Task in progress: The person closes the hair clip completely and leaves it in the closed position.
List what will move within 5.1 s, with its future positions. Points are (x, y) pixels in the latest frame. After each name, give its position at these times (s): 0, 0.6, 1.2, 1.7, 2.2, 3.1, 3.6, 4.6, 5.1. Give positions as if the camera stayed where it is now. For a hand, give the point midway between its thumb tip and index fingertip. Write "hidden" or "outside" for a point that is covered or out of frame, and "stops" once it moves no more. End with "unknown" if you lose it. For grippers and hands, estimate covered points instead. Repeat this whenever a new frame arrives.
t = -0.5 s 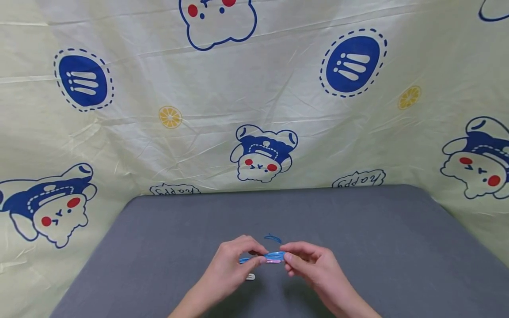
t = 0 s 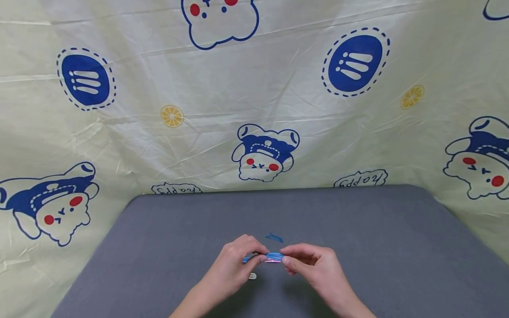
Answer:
blue snap hair clip: (274, 256) (276, 260) (274, 265) (273, 269) (274, 271) stops
left hand: (277, 256) (277, 261) (275, 266) (274, 270) (276, 272) (275, 273) (274, 266) (267, 232) (273, 232)
right hand: (289, 253) (288, 260) (285, 265) (287, 269) (287, 271) (288, 273) (288, 266) (292, 237) (287, 236)

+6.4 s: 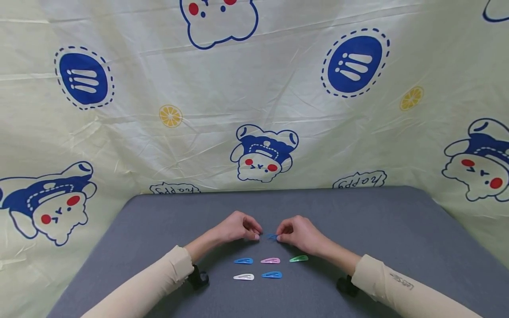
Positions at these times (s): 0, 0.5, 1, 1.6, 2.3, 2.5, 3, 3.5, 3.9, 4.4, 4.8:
blue snap hair clip: (274, 237) (274, 233) (274, 229) (275, 226) (279, 228) (281, 232) (281, 245) (281, 251) stops
left hand: (269, 233) (268, 227) (269, 225) (269, 225) (270, 228) (271, 233) (275, 246) (282, 251) (286, 254) (287, 253) (283, 251)
right hand: (285, 236) (286, 231) (286, 228) (288, 225) (292, 227) (294, 230) (295, 243) (295, 248) stops

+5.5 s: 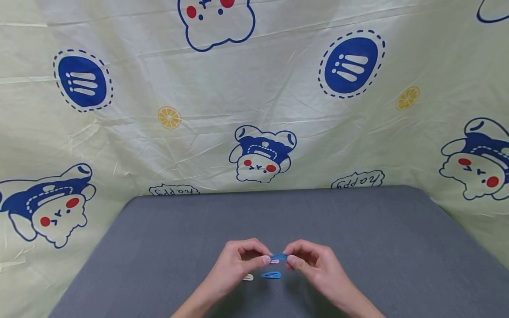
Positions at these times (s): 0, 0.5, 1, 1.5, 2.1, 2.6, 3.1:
blue snap hair clip: (279, 257) (278, 254) (281, 252) (291, 253) (298, 262) (301, 266) (302, 269)
left hand: (281, 255) (281, 252) (283, 254) (291, 254) (297, 265) (300, 267) (301, 272)
right hand: (294, 255) (293, 251) (296, 248) (303, 254) (310, 263) (313, 267) (314, 268)

